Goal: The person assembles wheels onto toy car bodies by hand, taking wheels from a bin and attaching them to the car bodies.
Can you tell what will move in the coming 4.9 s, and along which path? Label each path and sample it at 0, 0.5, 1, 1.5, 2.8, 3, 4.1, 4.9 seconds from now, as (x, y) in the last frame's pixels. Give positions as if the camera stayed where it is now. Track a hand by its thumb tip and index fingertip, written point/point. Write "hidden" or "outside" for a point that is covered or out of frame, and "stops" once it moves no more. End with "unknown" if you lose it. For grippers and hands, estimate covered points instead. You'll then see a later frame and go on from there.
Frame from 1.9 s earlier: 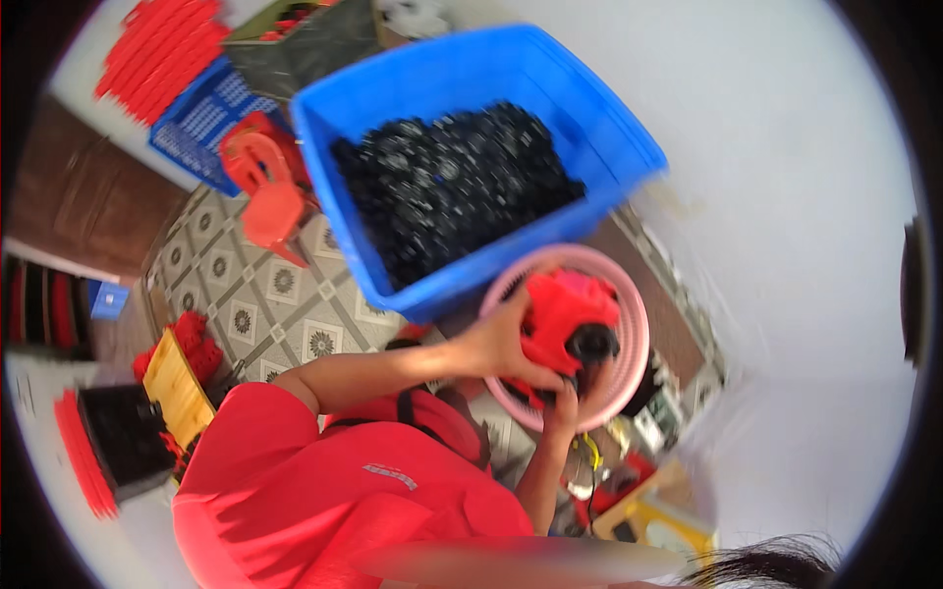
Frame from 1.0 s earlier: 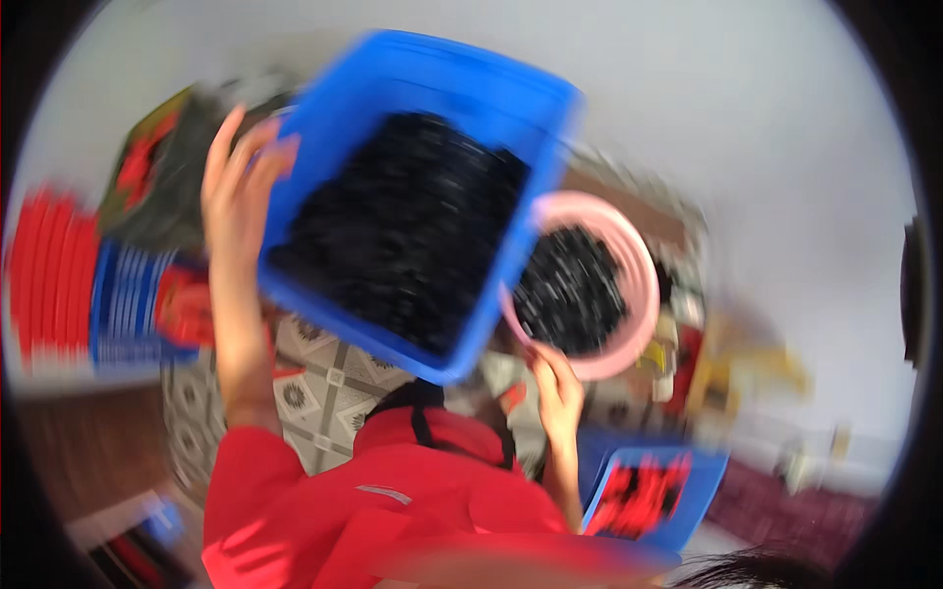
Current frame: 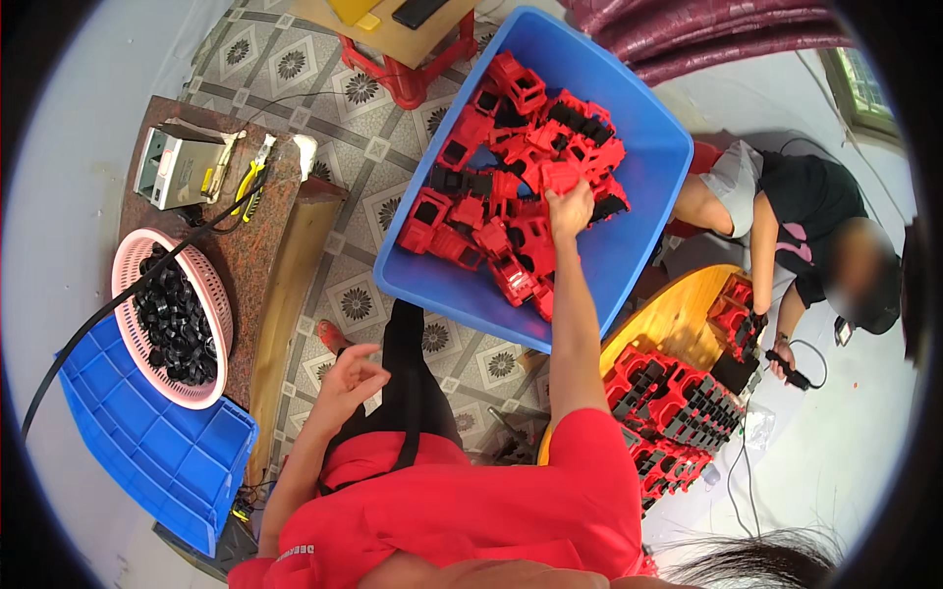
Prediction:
red toy car body: (561, 178) (265, 339) (193, 413) (199, 408) (207, 406) (194, 400) (173, 394) (185, 427)
black toy wheel: hidden hidden hidden (195, 245) (194, 388) (176, 381) (153, 380) (170, 401)
black toy wheel: hidden hidden hidden hidden hidden hidden (178, 377) (197, 419)
left hand: (380, 378)/(375, 347) (279, 381)/(244, 311) (195, 424)/(189, 400) (186, 429)/(183, 387) (191, 402)/(189, 393) (171, 397)/(178, 391) (170, 397)/(168, 393) (174, 443)/(170, 402)
right hand: (547, 188)/(582, 176) (314, 401)/(273, 376) (161, 393)/(162, 390) (196, 272)/(203, 246) (185, 383)/(183, 376) (159, 301)/(170, 280) (168, 388)/(166, 359) (181, 291)/(166, 287)

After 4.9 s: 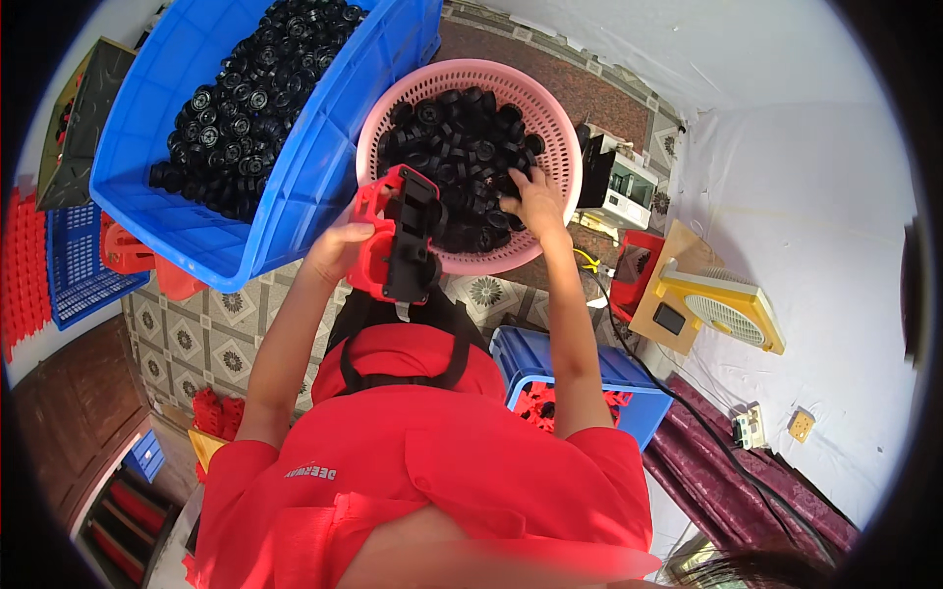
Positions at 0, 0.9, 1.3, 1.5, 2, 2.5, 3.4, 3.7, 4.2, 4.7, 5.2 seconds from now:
red toy car body: (395, 236) (378, 233) (378, 224) (385, 224) (384, 257) (378, 220) (410, 180) (121, 158) hidden hidden hidden
black toy wheel: hidden (441, 181) (430, 183) (410, 202) (403, 237) (394, 187) (451, 179) (102, 116) hidden hidden hidden
black toy wheel: hidden hidden hidden hidden hidden hidden (459, 252) (145, 126) hidden hidden hidden
left hand: (374, 219)/(403, 187) (378, 218)/(352, 195) (380, 207)/(352, 187) (396, 215)/(367, 190) (393, 250)/(381, 216) (382, 196)/(378, 181) (433, 268)/(351, 147) (119, 156)/(122, 129) (124, 166)/(164, 111) (444, 419)/(456, 404) (502, 438)/(527, 410)
right hand: (511, 194)/(515, 171) (435, 191)/(440, 165) (435, 184)/(440, 170) (419, 201)/(422, 186) (402, 237)/(405, 196) (422, 163)/(434, 160) (446, 250)/(465, 166) (297, 214)/(325, 120) (349, 299)/(366, 274) (546, 406)/(555, 417) (526, 437)/(549, 443)

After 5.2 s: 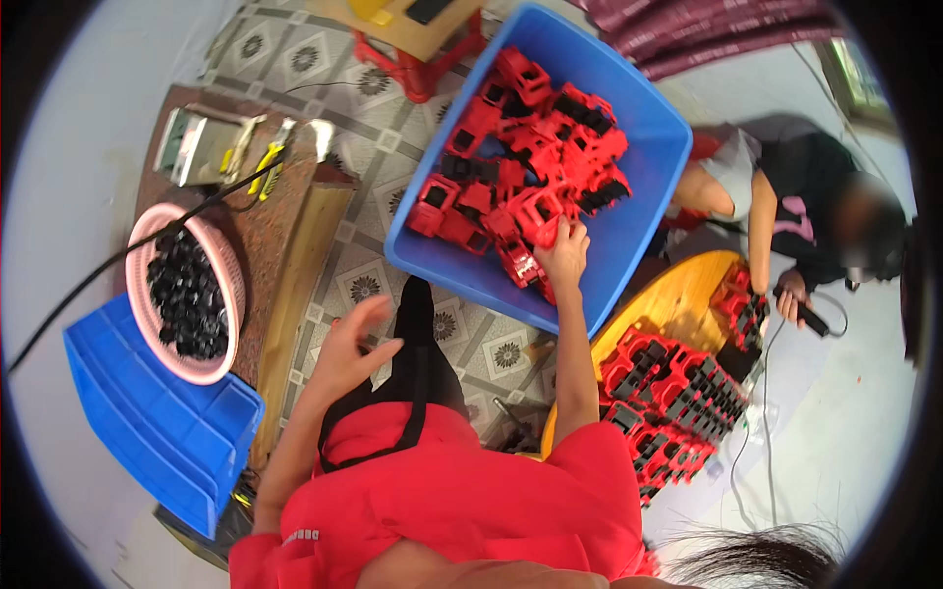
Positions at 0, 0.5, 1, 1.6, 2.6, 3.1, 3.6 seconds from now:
red toy car body: (541, 218) (271, 358) (225, 393) (217, 363) (210, 381) (193, 364) (198, 367)
black toy wheel: hidden hidden hidden (176, 345) (193, 367) (173, 350) (182, 354)
black toy wheel: hidden hidden hidden hidden hidden (184, 341) (206, 351)
left hand: (398, 350)/(382, 297) (296, 383)/(240, 322) (206, 398)/(206, 367) (195, 364)/(204, 352) (192, 374)/(195, 367) (171, 359)/(184, 363) (194, 366)/(195, 369)
right hand: (543, 244)/(564, 215) (272, 347)/(234, 320) (231, 267)/(225, 253) (168, 340)/(167, 334) (210, 304)/(192, 302) (180, 339)/(175, 335) (195, 360)/(188, 332)

